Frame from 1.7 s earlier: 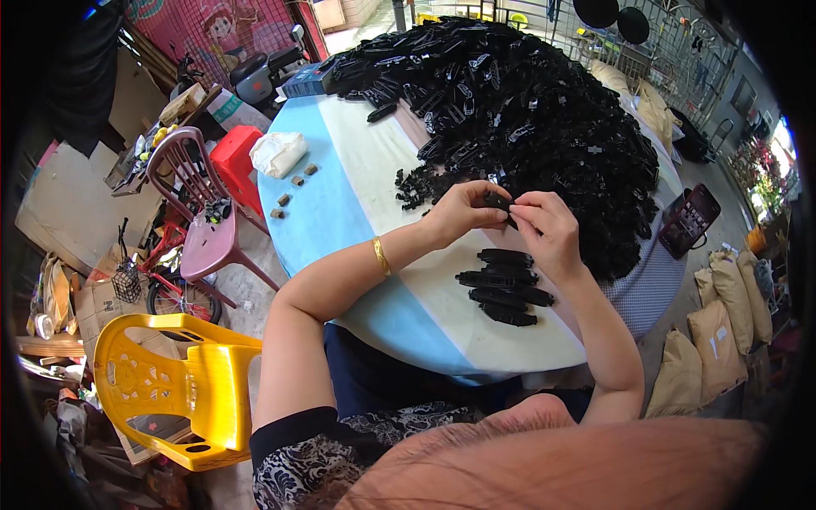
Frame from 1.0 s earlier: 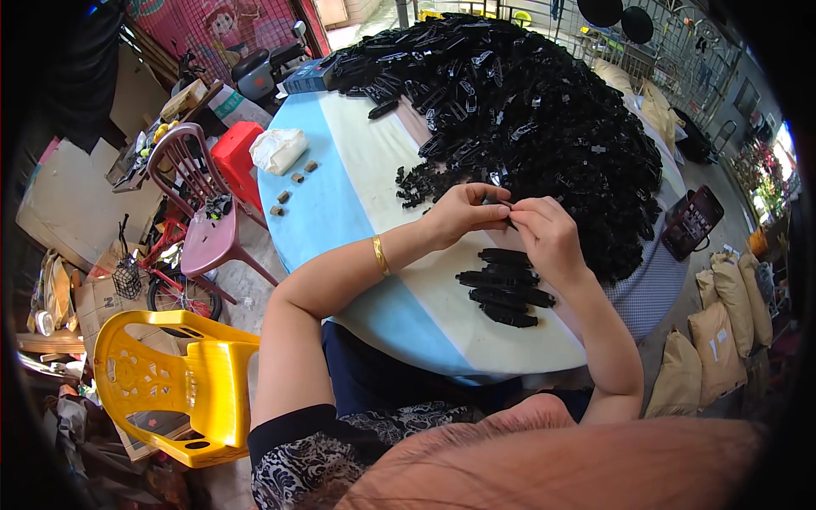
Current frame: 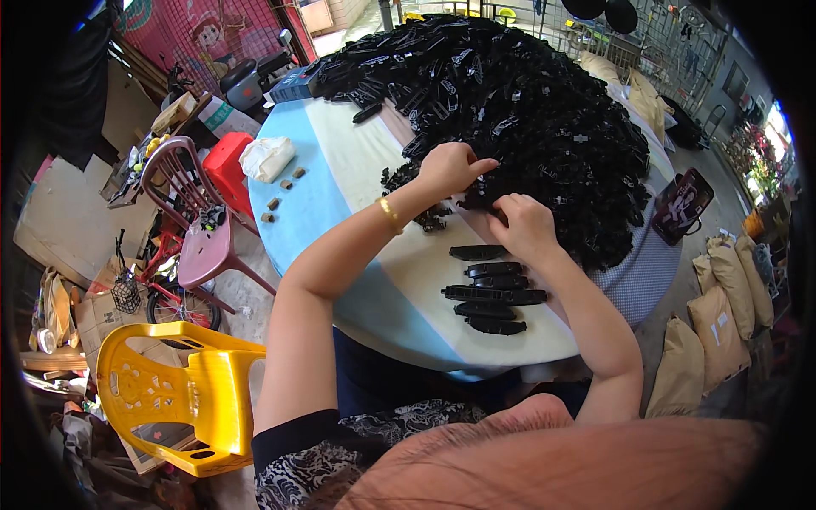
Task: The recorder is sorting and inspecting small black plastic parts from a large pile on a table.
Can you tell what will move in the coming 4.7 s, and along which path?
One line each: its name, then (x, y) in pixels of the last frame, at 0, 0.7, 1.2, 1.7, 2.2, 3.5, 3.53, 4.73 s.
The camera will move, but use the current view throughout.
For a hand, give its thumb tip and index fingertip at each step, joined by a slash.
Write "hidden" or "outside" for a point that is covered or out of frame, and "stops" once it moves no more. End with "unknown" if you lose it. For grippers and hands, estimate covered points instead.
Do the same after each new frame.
long black plastic shell: hidden (493, 186) (501, 188) (484, 205) (488, 203) (485, 261) stops
long black plastic shell: hidden hidden hidden hidden hidden (464, 155) (467, 154) (500, 188)
left hand: (494, 171)/(471, 173) (487, 188)/(490, 174) (492, 186)/(496, 177) (491, 184)/(496, 201) (486, 207)/(492, 205) (463, 163)/(457, 157) (462, 160)/(457, 156) (495, 195)/(501, 180)
right hand: (493, 219)/(496, 211) (516, 192)/(516, 187) (517, 191)/(516, 185) (514, 209)/(505, 202) (511, 209)/(501, 199) (508, 204)/(517, 199) (509, 199)/(518, 196) (504, 199)/(507, 186)

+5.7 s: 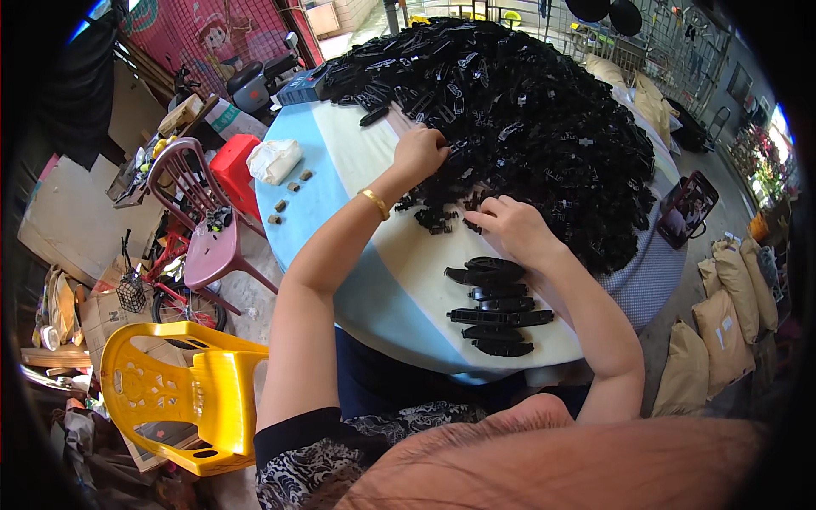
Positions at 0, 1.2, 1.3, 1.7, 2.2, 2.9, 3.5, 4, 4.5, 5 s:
long black plastic shell: hidden (494, 206) (493, 205) (490, 210) (498, 207) (458, 301) stops
long black plastic shell: hidden hidden hidden hidden hidden hidden (458, 146) (505, 200) (501, 191) (503, 193)
left hand: (450, 151)/(443, 146) (497, 184)/(503, 197) (496, 183)/(503, 200) (497, 192)/(501, 207) (499, 217)/(502, 196) (461, 156)/(448, 148) (463, 156)/(461, 136) (500, 205)/(504, 189) (499, 193)/(500, 182) (507, 206)/(504, 186)
right hand: (488, 229)/(473, 220) (508, 207)/(514, 198) (508, 208)/(513, 200) (506, 214)/(508, 207) (508, 229)/(506, 215) (502, 213)/(506, 209) (501, 213)/(497, 199) (518, 196)/(520, 177) (520, 198)/(523, 185) (506, 219)/(502, 205)

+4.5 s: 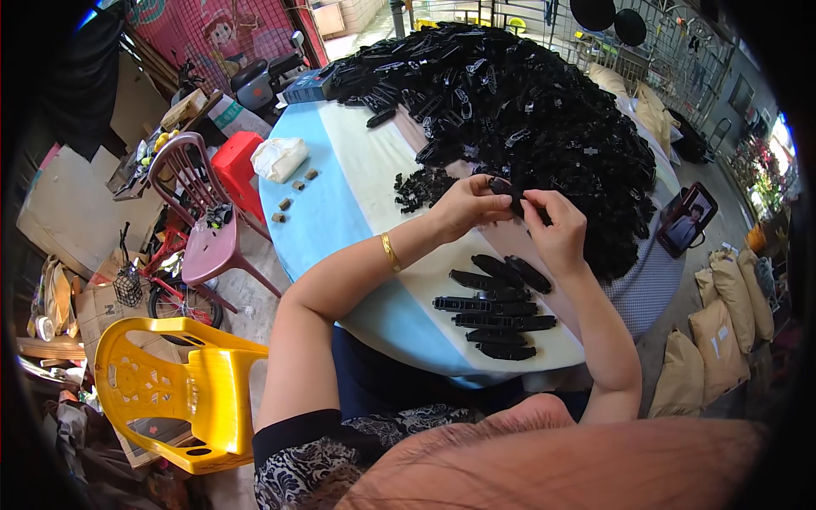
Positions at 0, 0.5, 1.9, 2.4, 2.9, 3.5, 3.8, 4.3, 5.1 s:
long black plastic shell: (507, 196) (509, 199) (502, 293) (502, 293) (502, 293) hidden hidden hidden hidden
long black plastic shell: hidden hidden (464, 142) (511, 193) (506, 192) (481, 236) (469, 258) stops
long black plastic shell: hidden hidden hidden (436, 150) (436, 150) (436, 150) (427, 149) (512, 200) (497, 211)
left hand: (504, 199)/(506, 188) (513, 211)/(510, 192) (467, 152)/(466, 138) (507, 200)/(514, 182) (512, 205)/(513, 191) (512, 243)/(517, 214) (422, 155)/(416, 139) (500, 203)/(507, 181) (502, 187)/(509, 206)
right hand: (526, 204)/(529, 192) (511, 224)/(507, 211) (514, 206)/(524, 200) (529, 201)/(531, 197) (510, 215)/(509, 201) (493, 239)/(489, 230) (494, 234)/(492, 220) (522, 199)/(532, 195) (524, 210)/(518, 205)

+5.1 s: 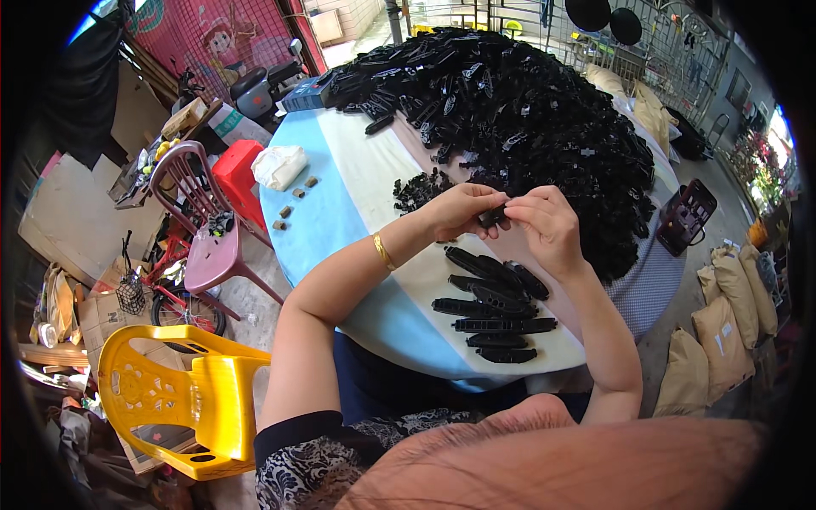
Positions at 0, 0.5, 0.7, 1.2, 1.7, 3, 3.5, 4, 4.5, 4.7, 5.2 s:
long black plastic shell: (495, 214) (505, 210) (509, 211) (497, 292) (497, 292) hidden hidden hidden hidden hidden hidden
long black plastic shell: hidden hidden hidden hidden (491, 136) (494, 218) (500, 215) (504, 224) (502, 274) (502, 274) hidden
long black plastic shell: hidden hidden hidden hidden hidden hidden hidden hidden hidden (444, 151) (507, 199)
left hand: (499, 191)/(507, 209) (497, 226)/(507, 207) (498, 228)/(506, 210) (520, 184)/(505, 174) (497, 144)/(488, 133) (500, 193)/(507, 208) (498, 218)/(502, 216) (496, 244)/(510, 226) (465, 151)/(448, 147) (442, 148)/(431, 148) (497, 187)/(508, 189)
right hand: (521, 213)/(515, 208) (510, 221)/(513, 201) (514, 222)/(517, 205) (536, 235)/(537, 232) (534, 205)/(533, 198) (519, 219)/(513, 214) (520, 221)/(512, 206) (521, 218)/(515, 209) (517, 232)/(522, 228) (505, 232)/(510, 226) (508, 208)/(515, 204)

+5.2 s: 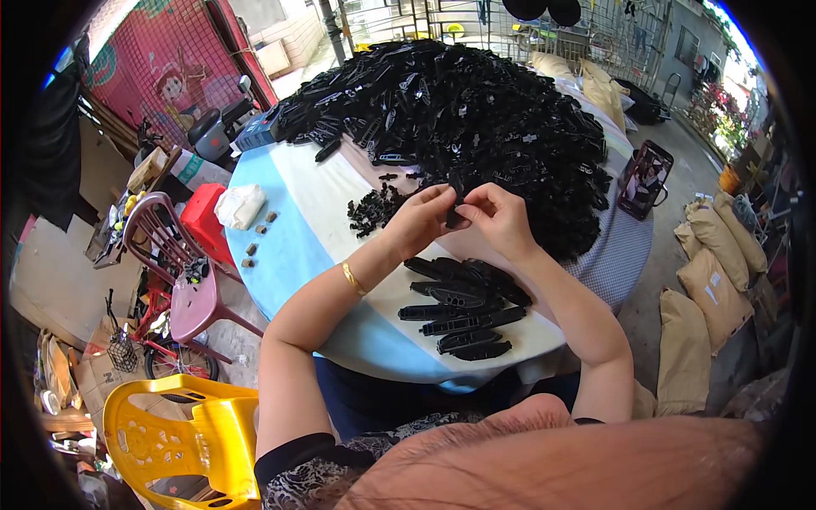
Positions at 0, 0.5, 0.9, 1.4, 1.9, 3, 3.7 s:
long black plastic shell: (455, 200) (456, 205) (452, 205) (447, 199) (457, 315) stops
left hand: (445, 190)/(458, 190) (453, 208)/(459, 191) (452, 204)/(453, 189) (455, 209)/(456, 186) (479, 215)/(466, 212) (454, 209)/(461, 183) (458, 200)/(461, 183)
right hand: (460, 208)/(466, 203) (471, 204)/(471, 199) (465, 214)/(466, 202) (472, 202)/(466, 201) (493, 227)/(492, 222) (471, 200)/(479, 196) (478, 202)/(479, 199)

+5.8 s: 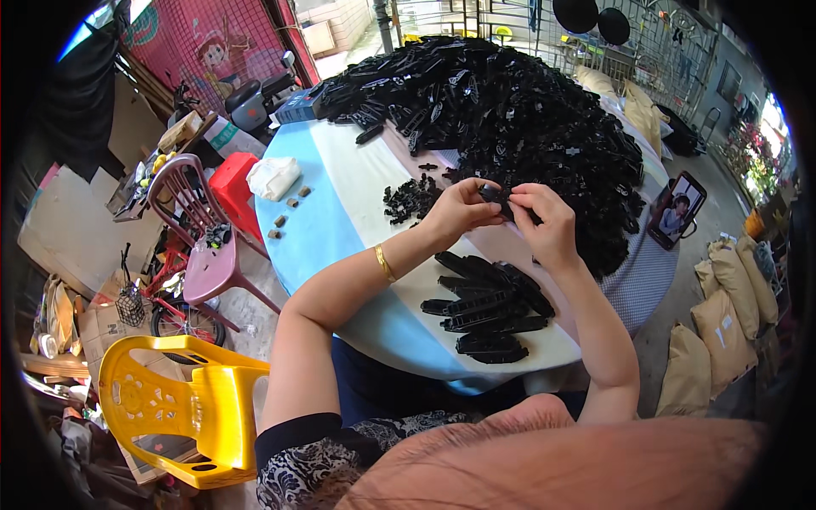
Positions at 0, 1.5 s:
left hand: (494, 206)/(498, 188) (489, 226)/(500, 204)
right hand: (516, 204)/(516, 199) (504, 224)/(504, 202)

